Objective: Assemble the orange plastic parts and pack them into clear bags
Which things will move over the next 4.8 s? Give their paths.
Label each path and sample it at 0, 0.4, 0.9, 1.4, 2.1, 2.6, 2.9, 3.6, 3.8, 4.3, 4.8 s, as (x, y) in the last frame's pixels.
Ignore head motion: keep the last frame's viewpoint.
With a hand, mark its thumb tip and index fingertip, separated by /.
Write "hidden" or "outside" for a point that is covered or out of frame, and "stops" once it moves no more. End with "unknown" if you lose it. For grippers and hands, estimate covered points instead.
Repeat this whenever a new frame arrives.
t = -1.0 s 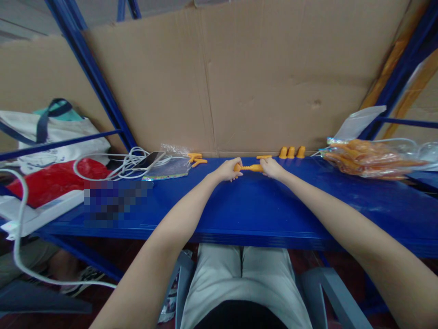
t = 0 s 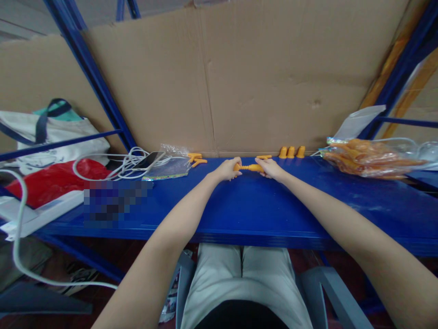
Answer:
orange T-handle corkscrew: (242, 167) (241, 167) (241, 168) (241, 167) (238, 162) (254, 159) stops
orange plastic cap: (255, 168) (255, 166) (255, 168) (255, 167) (250, 164) (263, 163) stops
orange T-handle corkscrew: (198, 162) (198, 162) (198, 162) (198, 162) (198, 162) (198, 162) (196, 163) (205, 161) (211, 161) (240, 168) (242, 168)
left hand: (240, 174)/(240, 168) (240, 173)/(240, 167) (240, 174)/(240, 168) (239, 173)/(240, 167) (233, 170)/(234, 151) (233, 171)/(236, 161) (215, 164)/(210, 156) (209, 166)/(204, 160) (216, 166)/(213, 161) (233, 171)/(238, 170) (235, 172)/(244, 170)
right hand: (255, 159)/(258, 171) (255, 158)/(256, 168) (256, 157)/(260, 172) (254, 156)/(257, 170) (249, 166)/(254, 169) (260, 161)/(269, 165) (256, 167)/(256, 163) (257, 170)/(256, 169) stops

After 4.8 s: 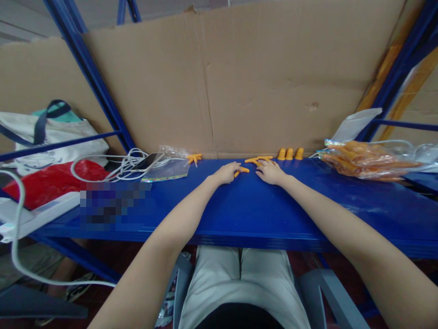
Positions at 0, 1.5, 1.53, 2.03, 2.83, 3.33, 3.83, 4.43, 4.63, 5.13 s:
orange T-handle corkscrew: (241, 170) (236, 170) (236, 170) (236, 168) (235, 166) (236, 166) (236, 167) (236, 168) (236, 168) (232, 170)
orange plastic cap: (281, 154) (281, 154) (281, 154) (281, 154) hidden hidden hidden (279, 163) (278, 163) (262, 161)
left hand: (233, 174)/(242, 172) (229, 175)/(232, 171) (229, 175)/(232, 171) (232, 173)/(233, 169) (231, 170)/(233, 163) (231, 170)/(234, 166) (231, 170)/(235, 166) (232, 168)/(232, 170) (231, 167)/(233, 167) (228, 170)/(228, 170)
right hand: (255, 171)/(254, 170) (256, 171)/(255, 170) (256, 171)/(255, 170) (256, 171)/(255, 170) (270, 155)/(267, 148) (279, 155)/(278, 150) unknown

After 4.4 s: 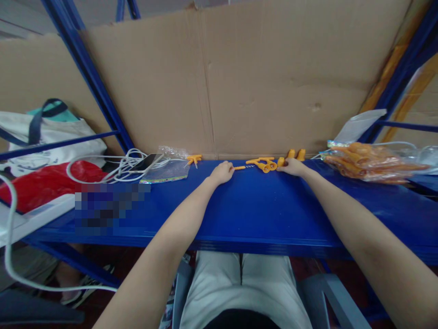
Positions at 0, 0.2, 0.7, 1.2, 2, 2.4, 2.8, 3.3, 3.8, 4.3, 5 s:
orange plastic cap: (281, 164) (280, 164) (263, 163) (259, 165) (253, 167) stops
right hand: (278, 168)/(281, 167) (278, 168)/(280, 166) (267, 164)/(263, 159) (263, 166)/(258, 163) (256, 169)/(249, 164) (253, 170)/(249, 164) (250, 168)/(250, 161) (252, 164)/(250, 166) (253, 165)/(251, 163) (252, 159)/(250, 170) (252, 160)/(249, 168)

